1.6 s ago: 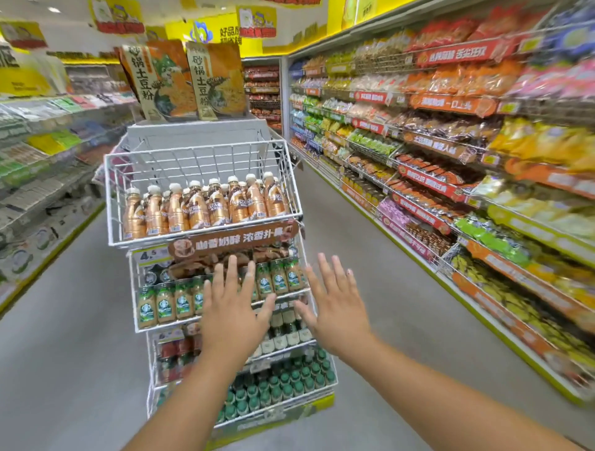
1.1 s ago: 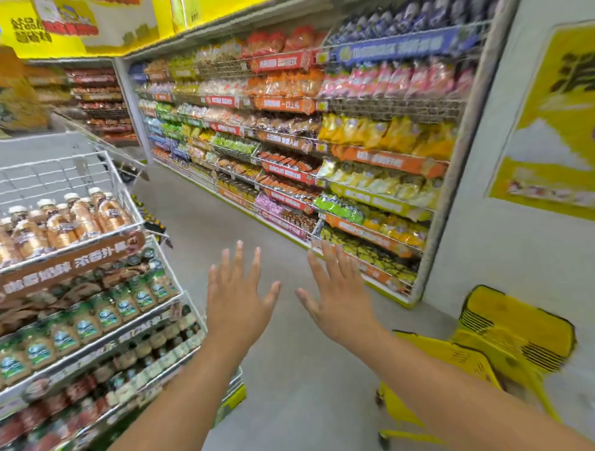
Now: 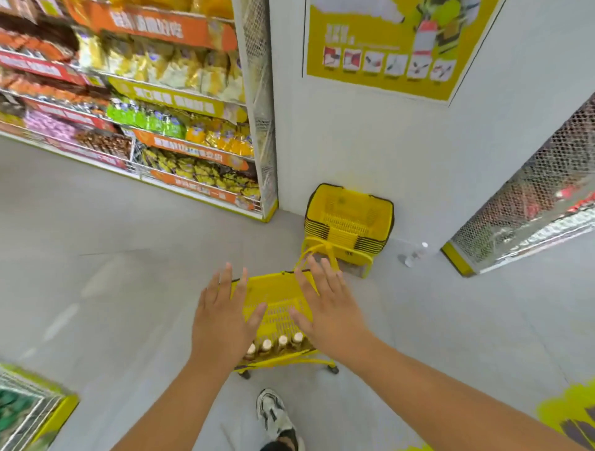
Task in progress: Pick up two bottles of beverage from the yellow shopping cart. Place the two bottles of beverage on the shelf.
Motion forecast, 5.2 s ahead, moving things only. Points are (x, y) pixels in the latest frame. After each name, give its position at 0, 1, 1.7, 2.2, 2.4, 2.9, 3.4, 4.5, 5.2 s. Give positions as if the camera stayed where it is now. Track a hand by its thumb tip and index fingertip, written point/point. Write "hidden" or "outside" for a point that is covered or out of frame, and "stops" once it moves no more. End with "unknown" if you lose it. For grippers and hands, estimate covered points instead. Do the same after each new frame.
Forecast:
Nescafe coffee bottle: hidden (239, 328) (234, 327) (235, 297) (224, 265) (119, 181) outside hidden hidden
Nescafe coffee bottle: hidden (248, 327) (252, 325) (256, 292) (251, 259) (196, 154) (23, 182) hidden hidden
left hand: (262, 303)/(244, 277) (243, 328)/(229, 319) (242, 326)/(235, 321) (242, 293)/(234, 287) (232, 263)/(221, 253) (124, 166)/(94, 152) outside unknown
right hand: (289, 309)/(300, 275) (248, 333)/(248, 316) (245, 329)/(248, 320) (251, 293)/(255, 284) (246, 261)/(248, 253) (182, 151)/(179, 141) outside unknown

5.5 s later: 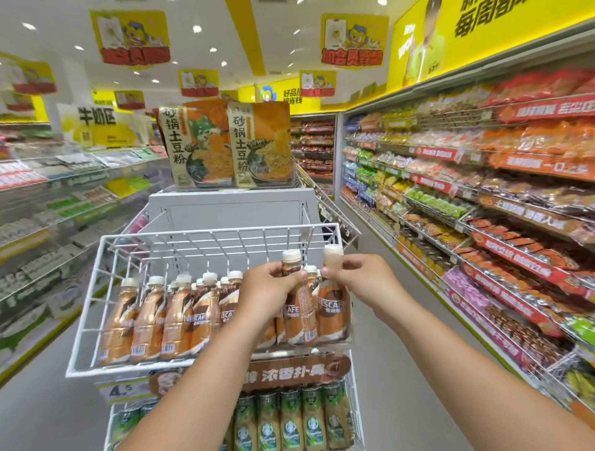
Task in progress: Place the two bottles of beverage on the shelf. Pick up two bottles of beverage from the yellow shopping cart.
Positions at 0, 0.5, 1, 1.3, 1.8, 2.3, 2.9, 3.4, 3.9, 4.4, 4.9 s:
left hand: (305, 273)/(297, 275) (311, 270)/(291, 265) (310, 272)/(292, 260) (306, 269)/(290, 254) (307, 315)/(305, 275) outside/(439, 390) unknown
right hand: (322, 271)/(324, 269) (317, 277)/(324, 278) (318, 274)/(333, 276) (320, 274)/(336, 266) (329, 321)/(352, 291) outside unknown

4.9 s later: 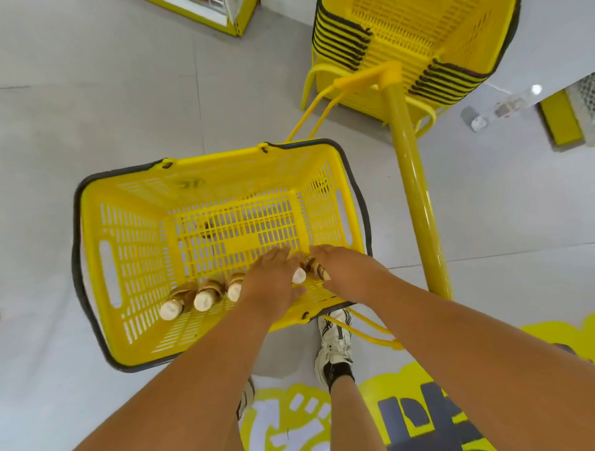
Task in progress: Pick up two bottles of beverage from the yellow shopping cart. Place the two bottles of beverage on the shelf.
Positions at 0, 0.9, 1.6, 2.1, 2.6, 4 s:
Nescafe coffee bottle: (297, 270) (294, 255) (198, 248) hidden hidden hidden
Nescafe coffee bottle: (316, 268) (313, 258) (275, 244) hidden hidden hidden
left hand: (305, 285)/(301, 245) (302, 262)/(297, 252) (220, 249)/(206, 223) unknown
right hand: (329, 279)/(313, 249) (327, 259)/(319, 259) (271, 260)/(274, 210) unknown

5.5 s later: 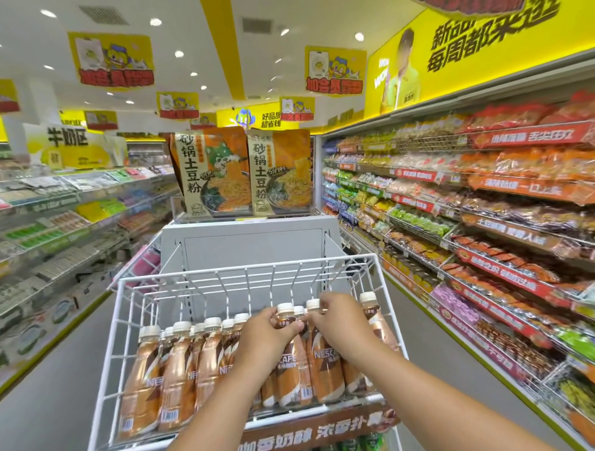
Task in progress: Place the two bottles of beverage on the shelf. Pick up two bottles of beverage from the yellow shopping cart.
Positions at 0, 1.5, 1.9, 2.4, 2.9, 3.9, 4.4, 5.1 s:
left hand: (303, 319)/(275, 304) outside unknown
right hand: (306, 312)/(319, 314) outside unknown

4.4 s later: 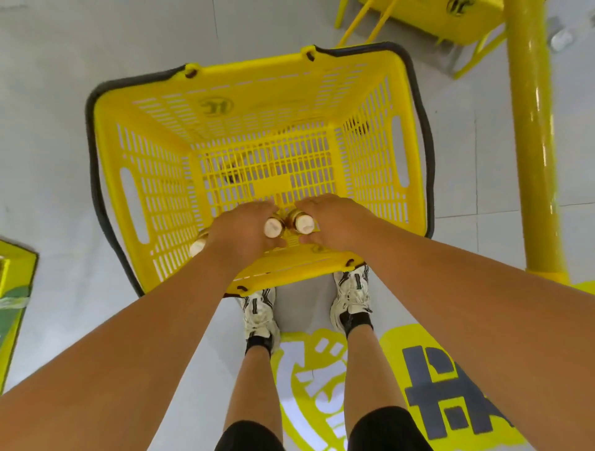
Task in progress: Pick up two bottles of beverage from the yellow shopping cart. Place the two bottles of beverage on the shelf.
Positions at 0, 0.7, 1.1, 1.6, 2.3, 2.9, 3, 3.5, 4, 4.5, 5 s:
Nescafe coffee bottle: (273, 226) (260, 193) (100, 45) hidden hidden hidden hidden hidden hidden hidden hidden
Nescafe coffee bottle: (300, 221) (309, 189) (363, 93) hidden hidden hidden hidden hidden hidden hidden hidden
left hand: (287, 242)/(278, 209) (270, 195)/(257, 177) (153, 49)/outside unknown
right hand: (300, 239)/(298, 203) (299, 193)/(307, 179) (328, 103)/(362, 52) unknown

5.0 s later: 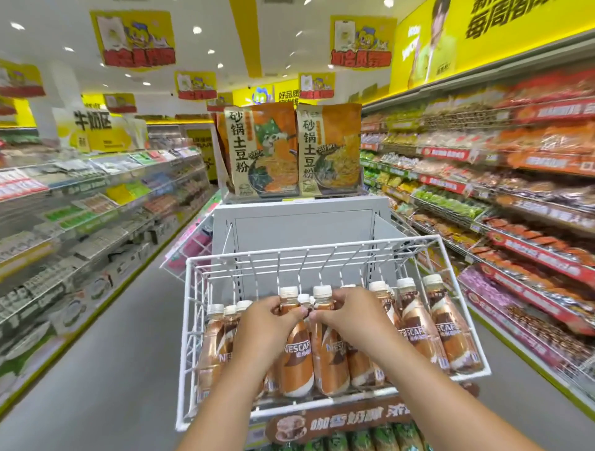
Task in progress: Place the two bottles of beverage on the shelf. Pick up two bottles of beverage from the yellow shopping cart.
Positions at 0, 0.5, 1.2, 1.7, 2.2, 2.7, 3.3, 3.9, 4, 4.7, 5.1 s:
left hand: (308, 304)/(286, 298) (306, 308)/(278, 289) (309, 388)/(296, 332) outside/(376, 440) unknown
right hand: (307, 311)/(324, 302) (311, 310)/(327, 293) (332, 385)/(351, 337) outside/(485, 444) unknown

